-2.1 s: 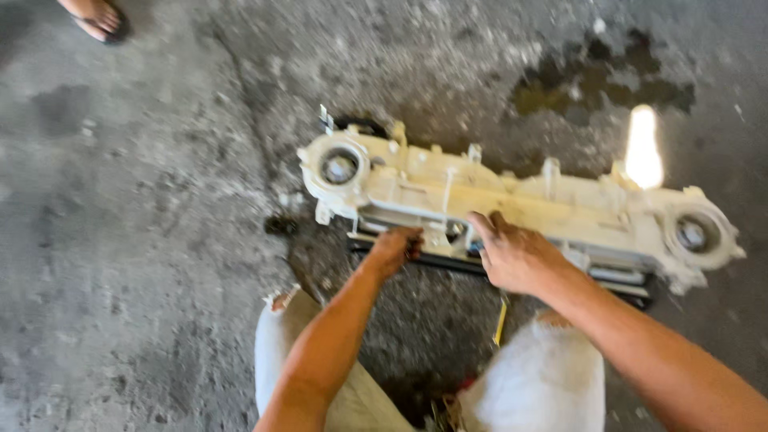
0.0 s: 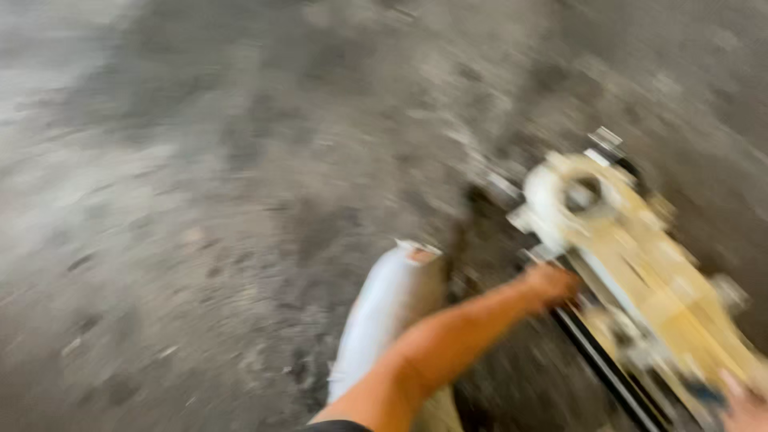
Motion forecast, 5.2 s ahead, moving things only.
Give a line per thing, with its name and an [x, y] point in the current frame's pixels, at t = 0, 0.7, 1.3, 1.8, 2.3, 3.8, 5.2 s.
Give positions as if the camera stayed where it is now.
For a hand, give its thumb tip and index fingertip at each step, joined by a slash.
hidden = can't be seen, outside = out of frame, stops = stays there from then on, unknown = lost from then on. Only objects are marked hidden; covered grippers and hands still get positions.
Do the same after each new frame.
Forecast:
blue and black screwdriver: hidden [693, 407] [694, 415] [696, 422] outside outside [663, 420]
handful of small screws: hidden [564, 338] [580, 347] [593, 349] [621, 358] [629, 364] [621, 381]
left hand: [581, 278]/[584, 288] [578, 326]/[587, 331] [599, 337]/[607, 337] [613, 337]/[622, 340] [642, 340]/[651, 350] [647, 339]/[648, 356] [639, 361]/[644, 371]

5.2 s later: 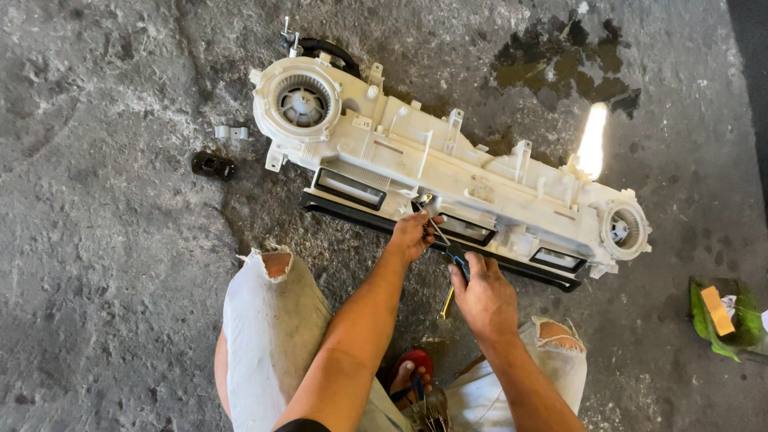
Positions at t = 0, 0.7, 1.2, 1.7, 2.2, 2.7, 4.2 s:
blue and black screwdriver: [451, 250] [456, 208] [459, 184] [457, 183] [461, 181] [456, 180] [455, 184]
handful of small screws: [426, 232] [419, 232] [392, 233] [386, 232] stops
left hand: [427, 209]/[434, 213] [420, 210]/[429, 208] [397, 212]/[406, 214] [387, 213]/[397, 214] [392, 212]/[400, 213] [391, 212]/[398, 215] [391, 207]/[401, 208]
right hand: [453, 267]/[470, 255] [467, 226]/[466, 205] [484, 193]/[466, 170] [483, 190]/[464, 179] [477, 163]/[487, 144] [470, 159]/[474, 136] [473, 175]/[477, 141]

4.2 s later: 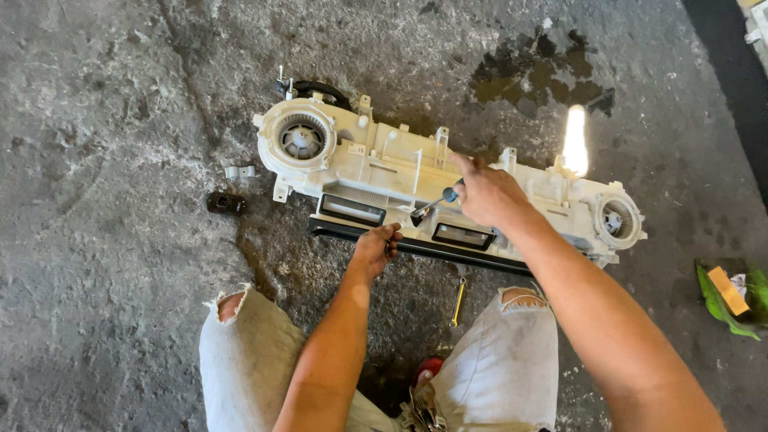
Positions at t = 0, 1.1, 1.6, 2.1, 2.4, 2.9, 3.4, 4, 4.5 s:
blue and black screwdriver: [446, 196] [448, 197] [442, 198] hidden hidden hidden hidden hidden [572, 271]
handful of small screws: [390, 246] [387, 246] [390, 244] [390, 247] [388, 238] [374, 222] [388, 229] hidden hidden
left hand: [391, 224]/[401, 224] [387, 225]/[396, 224] [390, 223]/[397, 221] [391, 225]/[398, 225] [388, 212]/[395, 210] [372, 197]/[379, 194] [388, 205]/[394, 204] [412, 213]/[422, 211] [477, 219]/[486, 228]
right hand: [461, 185]/[461, 155] [458, 184]/[468, 159] [451, 184]/[461, 164] [445, 183]/[462, 163] [467, 202]/[445, 171] [468, 203]/[452, 167] [477, 202]/[450, 175] [439, 214]/[443, 192] [592, 300]/[593, 273]

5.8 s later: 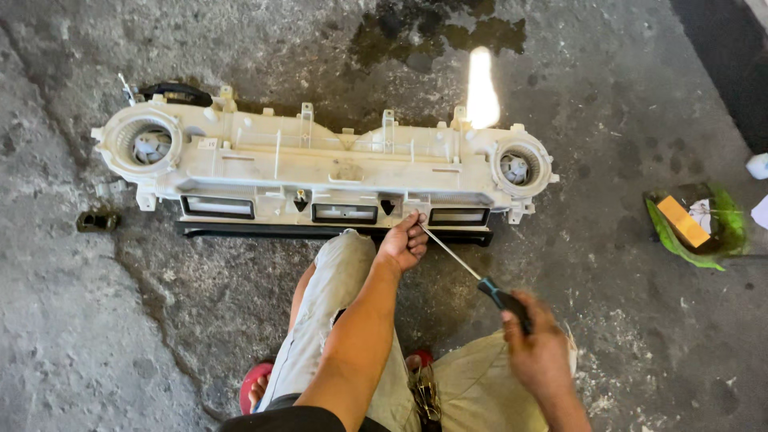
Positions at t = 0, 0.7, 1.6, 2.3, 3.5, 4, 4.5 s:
blue and black screwdriver: [481, 282] [432, 249] [422, 221] [424, 182] [413, 176] stops
left hand: [414, 211]/[420, 219] [407, 211]/[415, 212] [404, 210]/[414, 210] [412, 223]/[419, 221] [418, 222]/[421, 228] stops
right hand: [508, 315]/[517, 295] [443, 280]/[453, 257] [434, 241]/[437, 220] [436, 177]/[442, 153] [419, 163]/[431, 151] [422, 167]/[435, 167] [422, 160]/[436, 154]

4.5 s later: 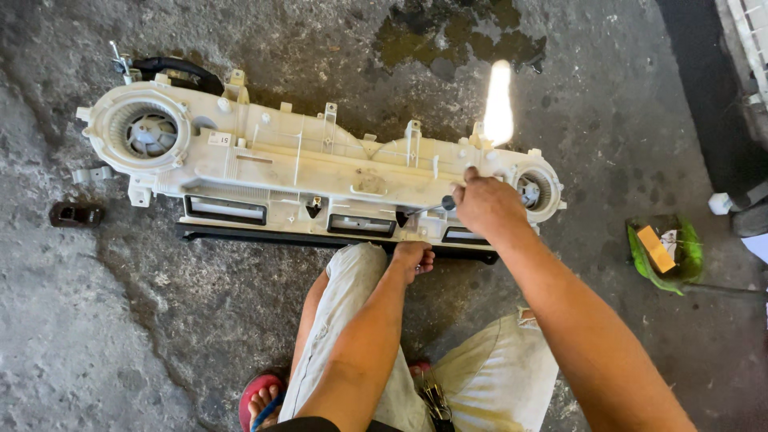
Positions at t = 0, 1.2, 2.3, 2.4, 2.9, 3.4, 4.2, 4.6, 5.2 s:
blue and black screwdriver: [446, 204] [439, 206] [442, 204] [442, 205] [444, 214] [446, 216] [458, 238] [478, 324] [471, 316]
left hand: [432, 241]/[433, 245] [431, 233]/[432, 242] [433, 233]/[436, 233] [433, 232]/[437, 234] [433, 233]/[436, 236] [429, 230]/[431, 233] [409, 224]/[411, 229] [407, 227]/[412, 226] [414, 216]/[415, 225]
right hand: [459, 188]/[470, 180] [453, 207]/[458, 177] [455, 201]/[468, 176] [450, 201]/[458, 176] [452, 207]/[469, 191] [450, 214]/[468, 213] [461, 238]/[480, 244] [488, 354]/[501, 339] [482, 344]/[489, 330]

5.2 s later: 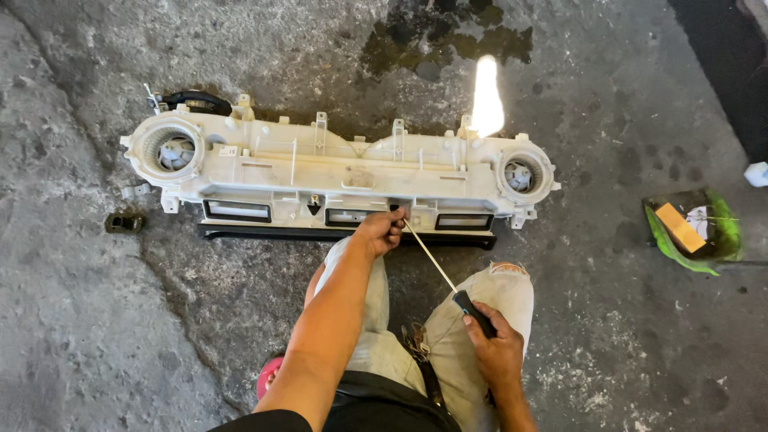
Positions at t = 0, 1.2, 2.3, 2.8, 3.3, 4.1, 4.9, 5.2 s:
blue and black screwdriver: [457, 293] [448, 274] [424, 236] [418, 223] [425, 221] [422, 222] stops
left hand: [403, 206]/[406, 214] [410, 229]/[420, 229] [408, 227]/[415, 228] [420, 243]/[422, 246] [422, 244]/[425, 248] [422, 240]/[427, 242] stops
right hand: [467, 318]/[476, 306] [454, 296]/[466, 278] [448, 250]/[433, 234] [424, 218]/[438, 183] [434, 217]/[447, 195] [431, 215]/[437, 194] [425, 213]/[431, 192] [421, 211]/[433, 190]

